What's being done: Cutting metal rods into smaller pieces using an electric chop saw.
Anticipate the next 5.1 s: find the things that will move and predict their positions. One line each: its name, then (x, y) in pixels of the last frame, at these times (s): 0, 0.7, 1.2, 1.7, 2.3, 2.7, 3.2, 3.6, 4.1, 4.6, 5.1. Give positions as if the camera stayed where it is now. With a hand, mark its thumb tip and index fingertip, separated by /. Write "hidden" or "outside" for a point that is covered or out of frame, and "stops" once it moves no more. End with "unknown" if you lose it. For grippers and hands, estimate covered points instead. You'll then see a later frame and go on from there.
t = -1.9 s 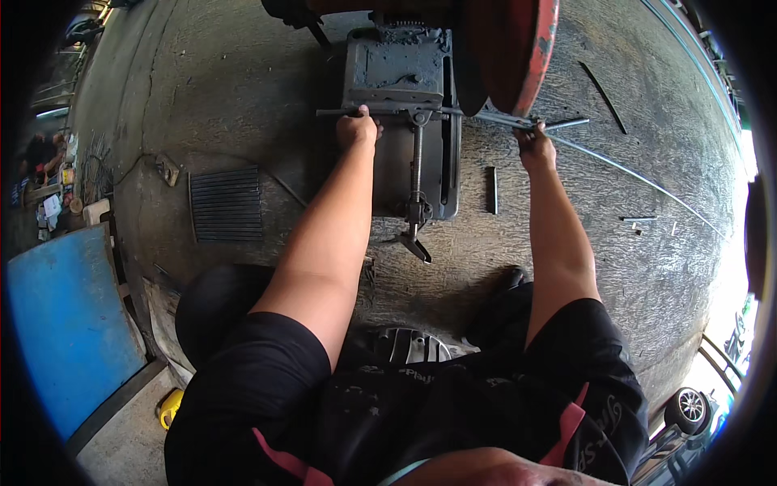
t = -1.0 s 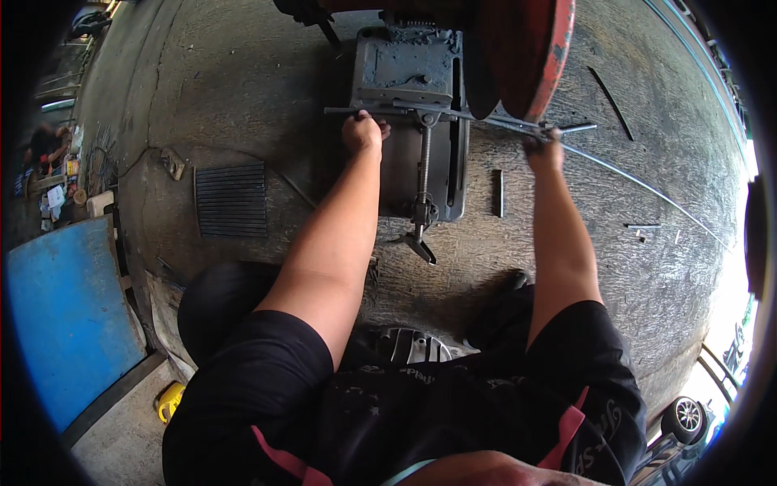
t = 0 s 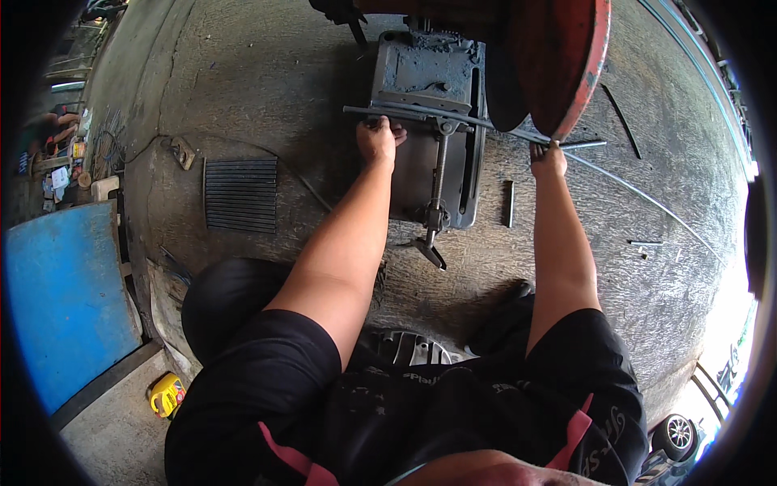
long thin metal rod: (580, 159) (574, 159) (574, 160) (574, 158) (575, 160) (580, 163) (597, 169) (602, 167) (605, 160) (593, 161) (595, 162)
left hand: (383, 117)/(383, 119) (372, 100)/(373, 110) (369, 100)/(371, 104) (367, 101)/(370, 102) (362, 97)/(364, 103) (362, 95)/(364, 102) (361, 98)/(364, 108) (361, 98)/(364, 108) (354, 98)/(362, 109) stops
right hand: (556, 137)/(548, 137) (541, 137)/(532, 135) (533, 133)/(527, 135) (536, 133)/(525, 133) (533, 134)/(527, 134) (555, 140)/(545, 140) (580, 147)/(580, 151) (582, 143)/(581, 144) (584, 136)/(581, 136) (572, 139)/(570, 140) (571, 140)/(570, 141)

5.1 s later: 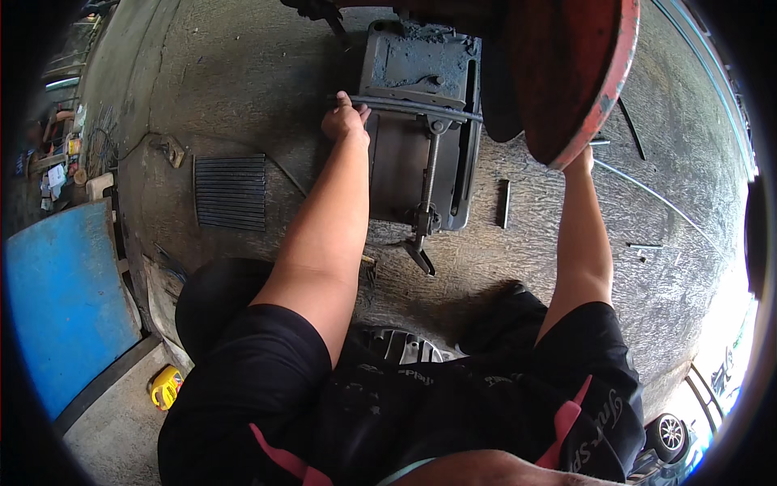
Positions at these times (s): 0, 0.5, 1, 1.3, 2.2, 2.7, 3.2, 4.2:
long thin metal rod: (597, 163) (601, 166) (598, 164) (603, 168) (639, 193) (619, 179) (602, 168) (591, 160)
short metal rod: (408, 106) (410, 105) (411, 107) (407, 106) (403, 103) (391, 102) hidden hidden
red electric chop saw: (522, 51) (522, 51) (522, 51) (522, 51) (473, 71) (451, 99) (446, 106) (442, 116)
left hand: (342, 91)/(350, 102) (346, 90)/(350, 99) (346, 93)/(333, 97) (345, 92)/(333, 94) (347, 93)/(336, 95) (346, 91)/(334, 93) (348, 89)/(333, 92) (357, 101)/(351, 99)
right hand: (573, 136)/(572, 137) (575, 139)/(575, 140) (575, 140)/(578, 140) (578, 148)/(580, 150) (560, 83)/(589, 9) (513, 188)/(510, 168) (497, 206)/(485, 191) (482, 218)/(470, 208)

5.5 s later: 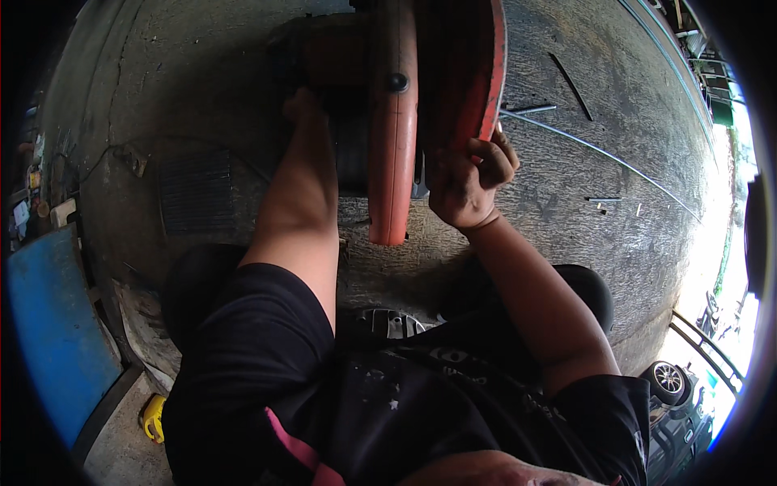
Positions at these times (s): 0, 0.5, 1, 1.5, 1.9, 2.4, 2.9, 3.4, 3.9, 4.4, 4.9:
long thin metal rod: (539, 124) (537, 125) (536, 124) (536, 125) (537, 126) (537, 126) (536, 124) (535, 124) (535, 124) (526, 174) (526, 174)
left hand: (309, 88)/(305, 85) (312, 91)/(307, 88) (314, 92)/(307, 89) (313, 90)/(308, 88) (308, 83)/(311, 86) (302, 85)/(305, 89) (301, 80)/(296, 87) (302, 83)/(282, 87) (300, 81)/(285, 82) (299, 83)/(289, 96) (275, 92)/(286, 95)

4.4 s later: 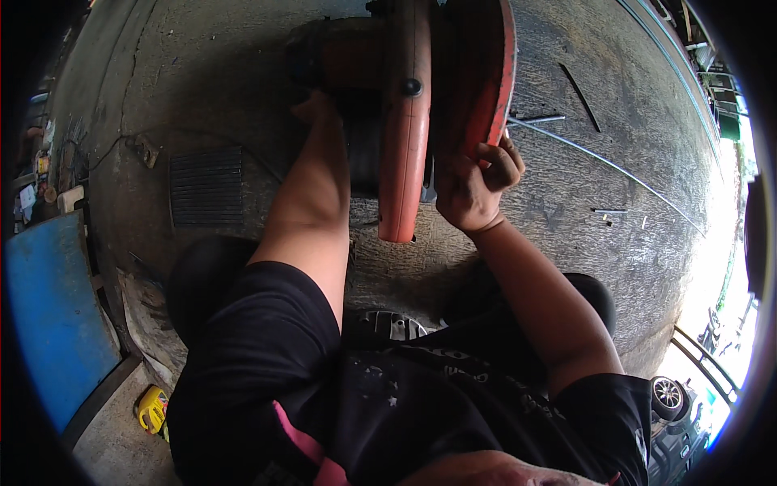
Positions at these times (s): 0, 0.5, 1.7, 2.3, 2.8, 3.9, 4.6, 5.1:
short metal rod: hidden (347, 105) (296, 123) (250, 178) (257, 178) (276, 153) (284, 143) (284, 140)
red electric chop saw: (413, 87) (412, 86) (402, 100) (410, 79) stops
left hand: (313, 84)/(303, 97) (289, 92)/(300, 95) (248, 125)/(259, 121) (209, 140)/(222, 136) (260, 131)/(262, 131) (304, 153)/(306, 148) (318, 161)/(317, 159) (372, 188)/(377, 200)
right hand: (454, 170)/(445, 164) (454, 170)/(445, 162) (456, 201)/(456, 193) (322, 160)/(334, 154) (281, 207)/(293, 195) (304, 181)/(312, 169) (396, 252)/(393, 228) (394, 217)/(390, 157)

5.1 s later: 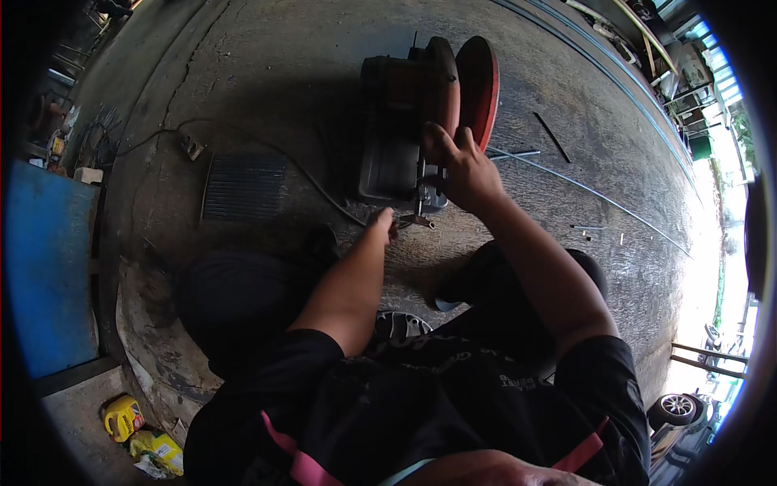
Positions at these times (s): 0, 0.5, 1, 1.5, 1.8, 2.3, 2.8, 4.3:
red electric chop saw: (437, 95) (445, 53) stops
metal vise screw handle: (414, 221) (416, 222) (423, 223) (428, 229) (427, 221) (428, 227) (414, 220) (397, 223)
left hand: (389, 208)/(392, 219) (395, 206)/(409, 215) (410, 206)/(419, 216) (393, 208)/(404, 218) (420, 223)/(424, 235) (411, 214)/(419, 230) (393, 205)/(403, 215) (377, 215)/(387, 221)
right hand: (434, 169)/(436, 124) (459, 46)/(461, 17) (490, 100)/(503, 81) (480, 178)/(482, 165) (477, 171)/(478, 157) (475, 173)/(476, 162) (470, 185)/(470, 175) (399, 219)/(401, 205)

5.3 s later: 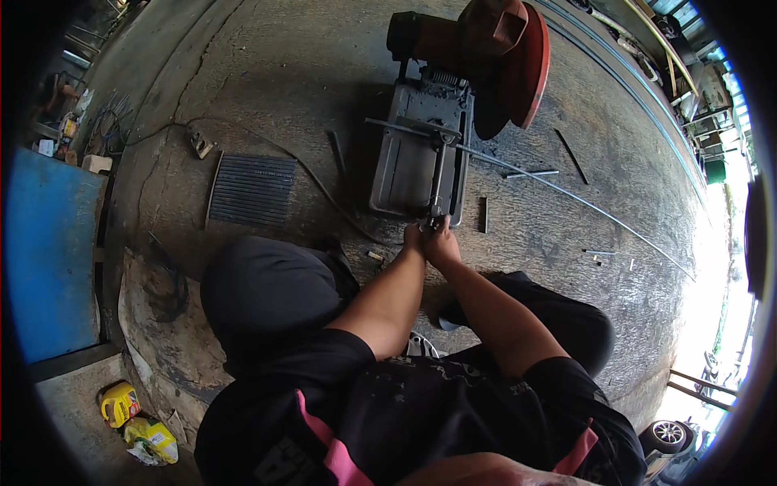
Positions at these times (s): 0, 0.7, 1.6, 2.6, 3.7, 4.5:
left hand: (423, 219)/(433, 216) (413, 215)/(431, 219) (408, 207)/(428, 212) (405, 210)/(422, 216) (406, 205)/(413, 217) (402, 204)/(405, 218)
right hand: (424, 224)/(440, 223) (429, 227)/(435, 230) (428, 228)/(438, 237) (428, 228)/(436, 233) (431, 235)/(440, 235) (426, 240)/(434, 239)

